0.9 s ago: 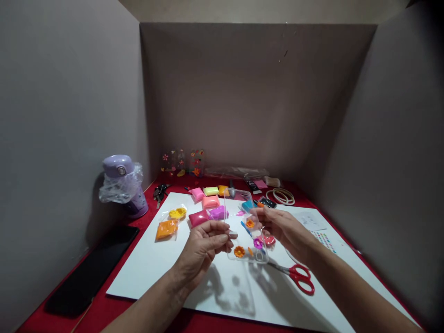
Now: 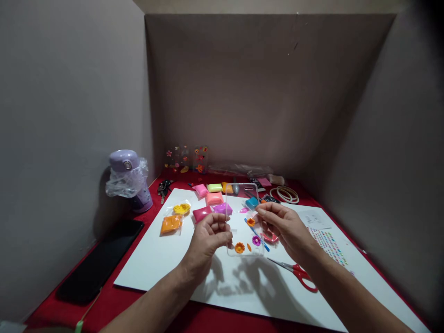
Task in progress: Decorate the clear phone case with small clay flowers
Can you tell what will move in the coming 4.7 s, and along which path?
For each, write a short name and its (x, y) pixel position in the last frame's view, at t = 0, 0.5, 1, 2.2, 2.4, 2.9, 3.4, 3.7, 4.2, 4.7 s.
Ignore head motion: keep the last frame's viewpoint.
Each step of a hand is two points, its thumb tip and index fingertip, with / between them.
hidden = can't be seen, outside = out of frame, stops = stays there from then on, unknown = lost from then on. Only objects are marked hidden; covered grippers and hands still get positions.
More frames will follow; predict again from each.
clear phone case: (244, 220) (245, 221) (246, 220) (249, 228) (249, 228) (249, 229) (249, 229) (242, 226) (237, 226) (238, 223)
left hand: (235, 235)/(229, 220) (232, 237)/(230, 221) (232, 234)/(230, 222) (239, 239)/(233, 230) (239, 238)/(232, 231) (239, 238)/(233, 230) (241, 233)/(238, 235) stops
right hand: (258, 208)/(259, 214) (259, 209)/(261, 214) (260, 208)/(260, 213) (262, 217)/(262, 221) (263, 217)/(262, 221) (261, 216)/(261, 221) (263, 215)/(261, 216) (253, 234)/(250, 239) (246, 237)/(240, 244) (247, 235)/(246, 244)

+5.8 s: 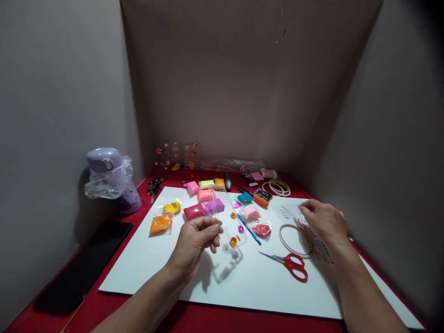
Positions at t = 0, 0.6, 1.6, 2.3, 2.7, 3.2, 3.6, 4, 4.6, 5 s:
clear phone case: (226, 220) (223, 218) (231, 247) stops
small pale pink clay flower: hidden hidden hidden hidden (210, 234) (229, 246) (227, 249) (223, 255) (222, 248) (224, 244)
left hand: (223, 226)/(222, 226) (214, 221)/(212, 221) (202, 240)/(204, 241) (198, 228)/(196, 232) (209, 232)/(209, 229) (229, 242)/(229, 239) (226, 242)/(228, 243) (221, 242)/(221, 245) (224, 247)/(221, 254) (224, 242)/(224, 248)
right hand: (304, 208)/(299, 209) (296, 200)/(293, 200) (275, 217)/(272, 218) (275, 221)/(271, 218) (273, 224)/(268, 221) (236, 243)/(230, 238) (235, 244)/(228, 238) (235, 248)/(226, 240) (228, 245)/(227, 248) (229, 241)/(230, 251)

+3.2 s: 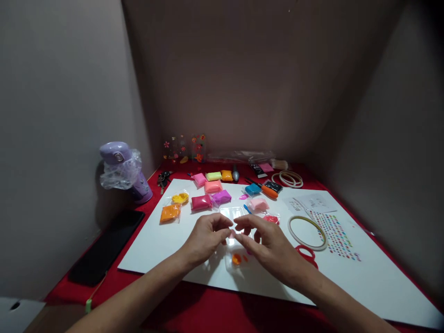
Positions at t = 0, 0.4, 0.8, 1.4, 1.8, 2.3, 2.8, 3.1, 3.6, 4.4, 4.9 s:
small pale pink clay flower: (232, 234) (230, 236) (227, 242) (225, 236) (227, 232) (226, 235) (226, 236) (228, 234) (227, 237) (226, 246) (226, 246)
left hand: (233, 230)/(233, 227) (229, 231)/(232, 231) (225, 231)/(226, 234) (228, 235)/(225, 241) (228, 230)/(228, 236) (229, 234)/(223, 242) (227, 234)/(224, 240) (228, 231)/(229, 237) (227, 236)/(224, 243) (220, 229)/(220, 234) (219, 234)/(222, 238)
right hand: (239, 232)/(234, 227) (239, 232)/(232, 227) (239, 236)/(230, 229) (232, 234)/(231, 237) (233, 229)/(234, 239) (232, 230)/(233, 239) (233, 227)/(231, 236) (233, 229)/(233, 238) (233, 230)/(233, 239) (236, 240)/(235, 246) (236, 239)/(235, 244)

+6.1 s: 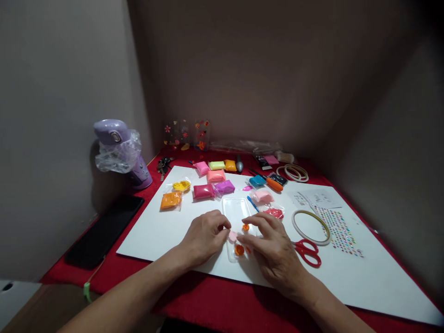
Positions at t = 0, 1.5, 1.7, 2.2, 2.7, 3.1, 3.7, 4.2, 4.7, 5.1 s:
left hand: (225, 230)/(228, 235) (226, 232)/(232, 236) (226, 232)/(230, 234) (225, 233)/(231, 238) (224, 235)/(231, 239) (223, 232)/(231, 233) (227, 231)/(233, 233) (234, 233)/(234, 235) stops
right hand: (252, 240)/(237, 238) (247, 241)/(233, 238) (246, 240)/(232, 237) (247, 241)/(232, 237) (247, 241)/(233, 237) (246, 241)/(233, 237) (248, 239)/(235, 236) (251, 237)/(237, 238) (250, 236)/(237, 238) (257, 232)/(245, 237)

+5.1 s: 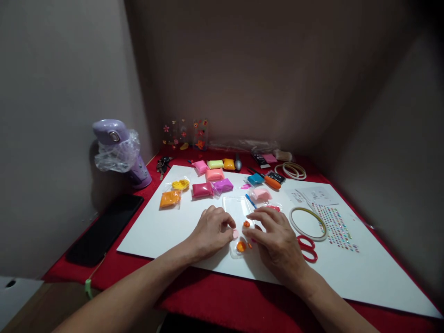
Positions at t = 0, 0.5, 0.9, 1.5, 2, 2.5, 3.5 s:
blue sculpting tool: (252, 203) (252, 203) (252, 203) (252, 203) (252, 203) (252, 203) (257, 209)
left hand: (233, 231)/(235, 230) (234, 231)/(233, 232) (234, 230)/(234, 231) (233, 230)/(234, 231) (235, 231)/(236, 231) (235, 233)/(238, 232) (225, 225)/(232, 224)
right hand: (254, 228)/(242, 233) (249, 230)/(239, 233) (250, 230)/(240, 236) (249, 230)/(240, 234) (250, 229)/(239, 231) (267, 223)/(254, 222) (272, 214)/(266, 219)

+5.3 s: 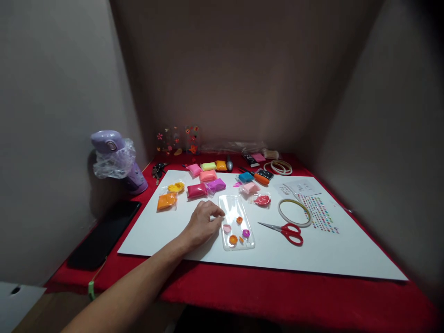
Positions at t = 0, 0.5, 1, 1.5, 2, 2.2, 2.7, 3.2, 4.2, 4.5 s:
blue sculpting tool: hidden hidden hidden (247, 211) (246, 221) (248, 225) (246, 228) (246, 227) stops

